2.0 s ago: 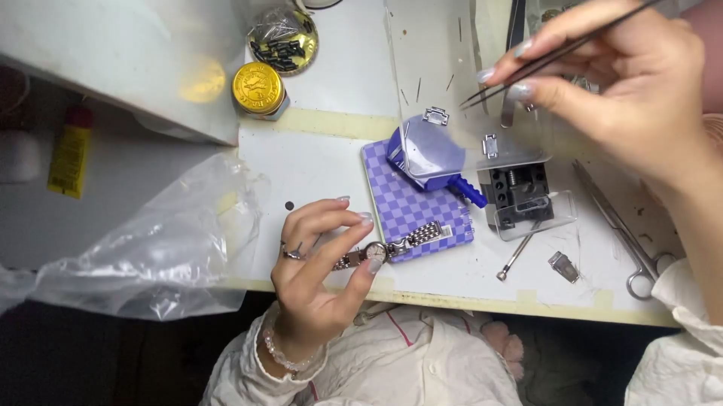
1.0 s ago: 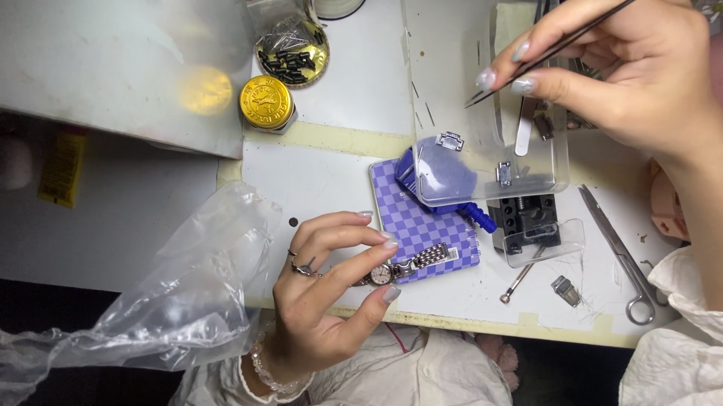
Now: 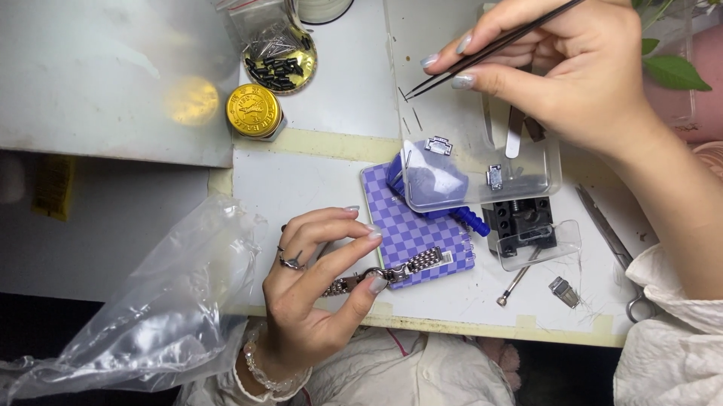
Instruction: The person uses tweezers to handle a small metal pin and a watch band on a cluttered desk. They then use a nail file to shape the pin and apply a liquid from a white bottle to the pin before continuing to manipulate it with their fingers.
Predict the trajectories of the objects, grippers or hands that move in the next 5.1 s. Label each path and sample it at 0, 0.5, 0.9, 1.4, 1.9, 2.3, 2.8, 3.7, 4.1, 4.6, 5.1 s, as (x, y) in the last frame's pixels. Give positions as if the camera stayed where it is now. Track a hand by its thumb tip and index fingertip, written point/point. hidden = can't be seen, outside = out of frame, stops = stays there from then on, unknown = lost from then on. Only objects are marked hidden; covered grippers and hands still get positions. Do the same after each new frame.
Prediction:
black tweezers: (493, 47) (507, 43) (493, 43) (536, 57) (562, 102) (500, 127) (524, 115) (512, 99) (504, 97) (468, 239) (527, 343)
small metal pin: (402, 95) (407, 88) (407, 87) (371, 178) (341, 255) (346, 253) (347, 250) (346, 248) (347, 249) (344, 265) (370, 329)
small metal pin: (417, 118) (417, 118) (417, 118) (417, 118) (417, 118) (417, 118) (421, 117) (422, 119) (424, 116) (349, 277) (368, 336)
left hand: (376, 271)/(376, 239) (378, 271)/(379, 240) (380, 270)/(379, 239) (308, 265)/(320, 195) (280, 203)/(348, 159) (289, 205)/(351, 159) (297, 197)/(355, 161) (299, 196)/(350, 165) (300, 196)/(353, 166) (289, 215)/(348, 178) (285, 271)/(391, 216)
right hand: (458, 77)/(473, 52) (462, 68)/(484, 48) (446, 66)/(465, 49) (469, 82)/(504, 62) (494, 120)/(534, 87) (445, 128)/(459, 114) (463, 113)/(473, 105) (449, 102)/(464, 94) (447, 98)/(459, 96) (407, 265)/(412, 238) (515, 358)/(537, 330)

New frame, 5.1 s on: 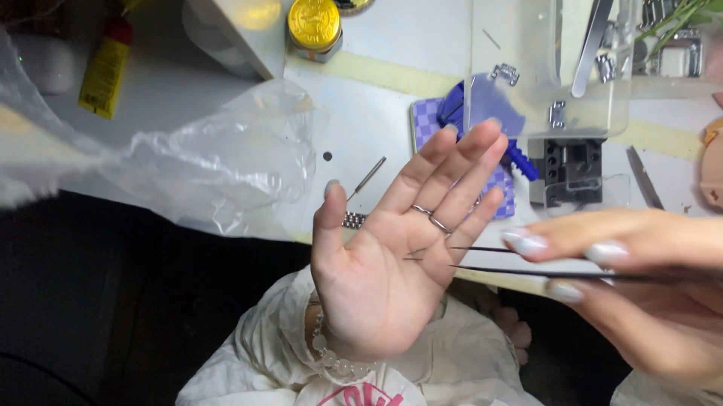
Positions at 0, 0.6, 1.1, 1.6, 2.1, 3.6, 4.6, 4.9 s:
black tweezers: (587, 268) (514, 404) outside outside outside outside outside outside
small metal pin: (417, 250) (437, 374) outside (501, 382) (482, 378) hidden outside outside
small metal pin: (412, 258) (432, 383) outside outside outside hidden (512, 405) outside
left hand: (338, 180)/(454, 135) (320, 305)/(461, 232) (397, 330)/(526, 282) (410, 321)/(534, 272) (408, 324)/(520, 272) outside outside outside
right hand: (567, 289)/(607, 250) (466, 363)/(466, 343) (501, 401)/(504, 385) (510, 388)/(516, 379) (498, 394)/(499, 383) outside outside/(529, 400) outside

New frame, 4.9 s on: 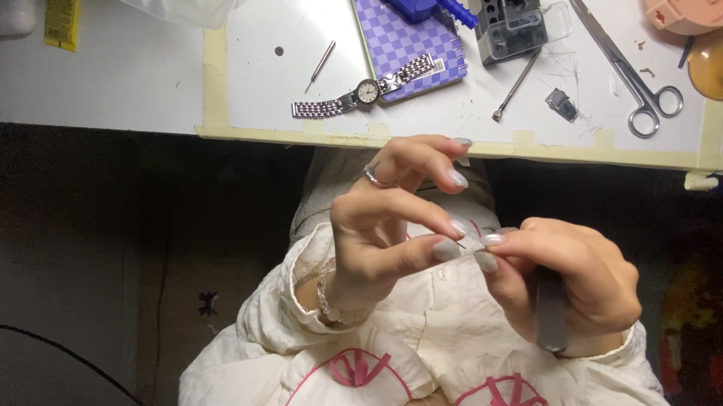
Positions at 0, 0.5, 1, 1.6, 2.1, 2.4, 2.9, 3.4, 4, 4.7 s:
black tweezers: (550, 304) (548, 350) (575, 318) (587, 308) (579, 311) (565, 320) (517, 314) (568, 333) (569, 288) (518, 272)
small metal pin: (461, 246) (463, 270) (465, 259) (464, 253) (466, 252) (477, 249) (482, 244) (487, 238) (466, 195) hidden
small metal pin: (483, 245) (485, 253) (489, 262) (490, 256) (487, 254) (488, 251) hidden hidden hidden (480, 209)
left hand: (449, 246)/(453, 234) (453, 275)/(451, 264) (456, 260)/(451, 251) (456, 256)/(454, 245) (457, 251)/(457, 243) (470, 251)/(468, 244) (484, 233)/(480, 235) (472, 229)/(477, 237) (460, 197)/(478, 205) (462, 206)/(469, 211)
right hand: (485, 252)/(495, 239) (489, 275)/(496, 266) (498, 265)/(503, 252) (498, 259)/(508, 249) (492, 258)/(503, 247) (495, 253)/(504, 238) (510, 260)/(506, 226) (524, 240)/(537, 240) (511, 238)/(528, 205) (506, 210)/(495, 203)

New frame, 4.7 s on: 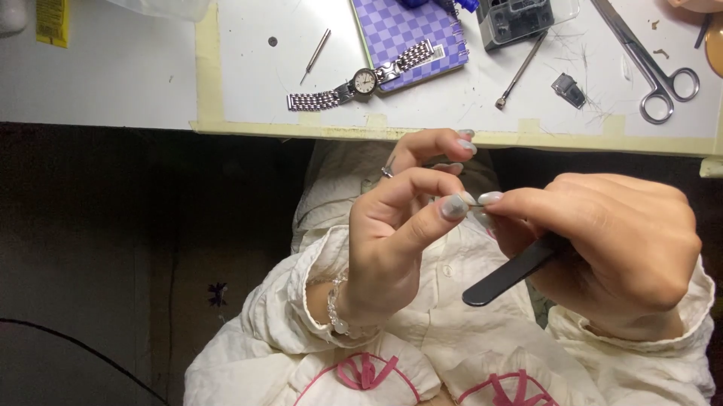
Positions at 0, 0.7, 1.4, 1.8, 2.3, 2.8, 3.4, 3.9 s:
black tweezers: (516, 271) (566, 220) (564, 239) (563, 231) (574, 300) (579, 300) (572, 328) (596, 334)
left hand: (456, 203)/(463, 208) (472, 253)/(467, 247) (473, 251)/(478, 241) (476, 269)/(485, 257) (464, 256)/(463, 250) (475, 275)/(476, 265) (472, 289)/(482, 278) (488, 301)/(481, 267)
right hand: (504, 205)/(492, 198) (489, 236)/(494, 238) (489, 244)/(499, 242) (487, 262)/(495, 257) (471, 271)/(504, 247) (478, 275)/(506, 255) (488, 287)/(482, 272) (504, 296)/(499, 281)

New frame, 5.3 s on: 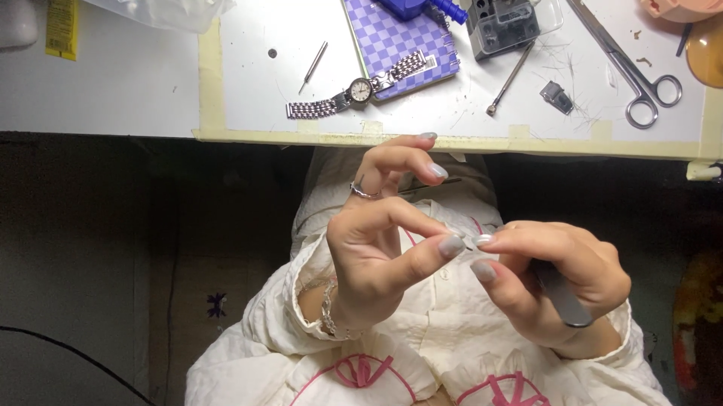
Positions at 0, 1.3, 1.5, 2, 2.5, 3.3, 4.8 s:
black tweezers: (559, 293) (538, 310) (578, 283) (561, 284) (551, 298) (515, 361) (461, 185)
small metal pin: hidden hidden (479, 258) (469, 270) hidden hidden hidden
left hand: (453, 242)/(449, 244) (461, 246)/(451, 252) (460, 265)/(460, 240) (459, 264)/(466, 272) (456, 275)/(465, 281) (460, 278)/(466, 285) (426, 211)/(431, 206)
right hand: (478, 260)/(488, 238) (479, 251)/(487, 242) (484, 256)/(491, 252) (473, 273)/(480, 261) (471, 285)/(475, 274) (478, 291)/(484, 270) (444, 228)/(451, 230)

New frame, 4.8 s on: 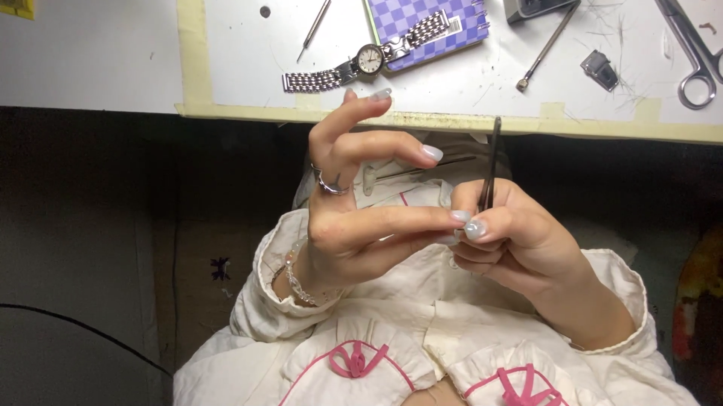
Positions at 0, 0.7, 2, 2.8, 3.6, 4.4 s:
black tweezers: (489, 180) (489, 191) (533, 363) (528, 373) (540, 371) (548, 374)
left hand: (453, 221)/(460, 217) (440, 230)/(452, 235) (445, 294)/(464, 305) (446, 318)/(449, 292) (469, 313)/(450, 306) (484, 328)/(420, 282)
right hand: (467, 229)/(473, 230) (459, 239)/(461, 242) (472, 307)/(475, 280) (482, 321)/(487, 287) (479, 317)/(476, 291) (479, 334)/(476, 306)

